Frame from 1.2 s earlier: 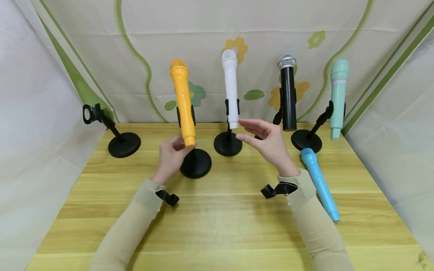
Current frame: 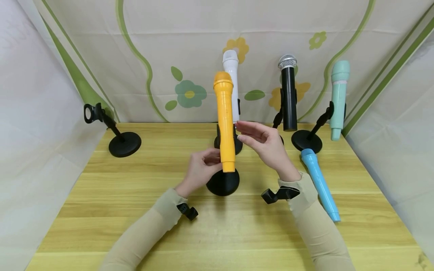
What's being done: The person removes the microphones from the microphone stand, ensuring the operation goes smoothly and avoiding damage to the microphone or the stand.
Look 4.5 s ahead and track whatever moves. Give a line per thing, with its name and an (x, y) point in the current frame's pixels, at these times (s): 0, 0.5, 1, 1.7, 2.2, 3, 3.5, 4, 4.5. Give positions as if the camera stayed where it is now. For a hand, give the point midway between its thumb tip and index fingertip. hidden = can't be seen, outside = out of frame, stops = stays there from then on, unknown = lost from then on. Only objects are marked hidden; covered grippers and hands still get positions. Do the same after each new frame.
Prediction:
orange microphone: (226, 121) (230, 122) (230, 122) (229, 122) (229, 121) (229, 118) (229, 113) (229, 109) (229, 109)
right hand: (239, 130) (238, 125) (230, 123) (230, 122) (230, 121) (230, 116) (230, 111) (230, 107) (230, 106)

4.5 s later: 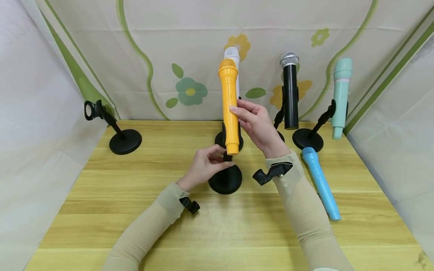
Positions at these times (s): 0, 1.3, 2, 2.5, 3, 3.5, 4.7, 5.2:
orange microphone: (230, 107) (230, 107) (230, 108) (230, 107) (229, 106) (229, 101) (229, 92) (235, 81)
right hand: (231, 104) (233, 116) (233, 119) (233, 117) (233, 114) (233, 109) (234, 100) (238, 91)

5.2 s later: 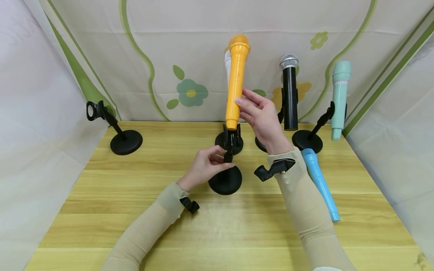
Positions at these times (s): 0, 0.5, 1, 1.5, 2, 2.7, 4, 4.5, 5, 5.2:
orange microphone: (235, 83) (248, 77) (251, 81) (254, 87) (254, 98) (257, 118) (265, 158) (276, 165) (287, 173) (290, 176)
right hand: (239, 92) (248, 87) (250, 92) (252, 100) (255, 111) (261, 131) (271, 166) (282, 171) (294, 179) (297, 182)

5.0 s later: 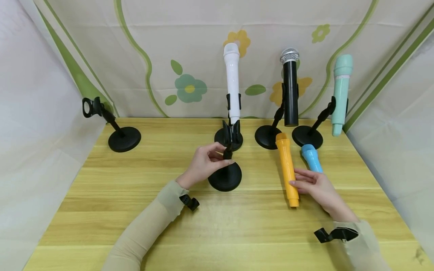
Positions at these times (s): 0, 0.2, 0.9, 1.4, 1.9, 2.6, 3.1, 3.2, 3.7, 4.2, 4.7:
orange microphone: (288, 170) (291, 173) (296, 176) (296, 176) (296, 177) stops
right hand: (294, 175) (297, 179) (300, 181) (301, 181) (301, 181) (305, 181) (308, 178) (309, 175) (301, 157) (277, 147) (253, 142)

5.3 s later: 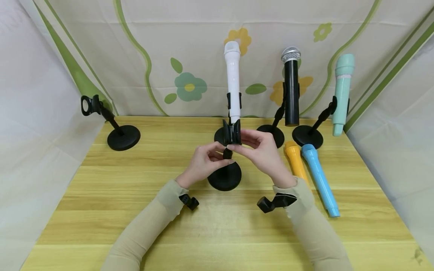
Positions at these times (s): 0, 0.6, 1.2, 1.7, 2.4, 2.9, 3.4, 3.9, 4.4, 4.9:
black microphone stand: (227, 156) (227, 156) (227, 156) (227, 156) (227, 157) (227, 157) (227, 157) (227, 156) (227, 156) (213, 149)
left hand: (230, 159) (230, 159) (230, 159) (230, 159) (229, 159) (230, 159) (230, 159) (230, 159) (230, 158) (215, 149)
right hand: (231, 140) (228, 141) (229, 142) (228, 146) (227, 147) (227, 146) (227, 147) (231, 145) (241, 142) (247, 141)

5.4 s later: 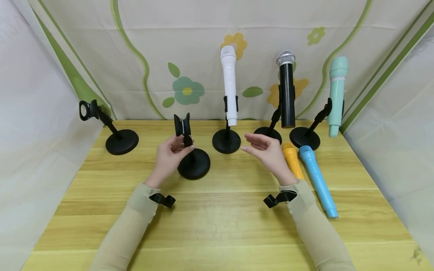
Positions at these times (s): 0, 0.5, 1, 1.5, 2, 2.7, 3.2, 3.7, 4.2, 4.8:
black microphone stand: (189, 146) (165, 136) (151, 127) (147, 123) stops
white microphone: (230, 85) (230, 85) (230, 85) (230, 85) (230, 86) (230, 85) (233, 93) (231, 107) (232, 115) (231, 121)
black microphone stand: (227, 130) (227, 130) (227, 130) (227, 130) (227, 130) (227, 130) (229, 139) (228, 154) (227, 162) (225, 165)
left hand: (192, 143) (165, 132) (151, 121) (146, 116) (145, 114) (146, 115) (146, 115) (146, 115) (141, 112) (165, 118)
right hand: (246, 141) (242, 133) (237, 122) (232, 119) (227, 123) (227, 122) (228, 131) (228, 146) (228, 157) (229, 159)

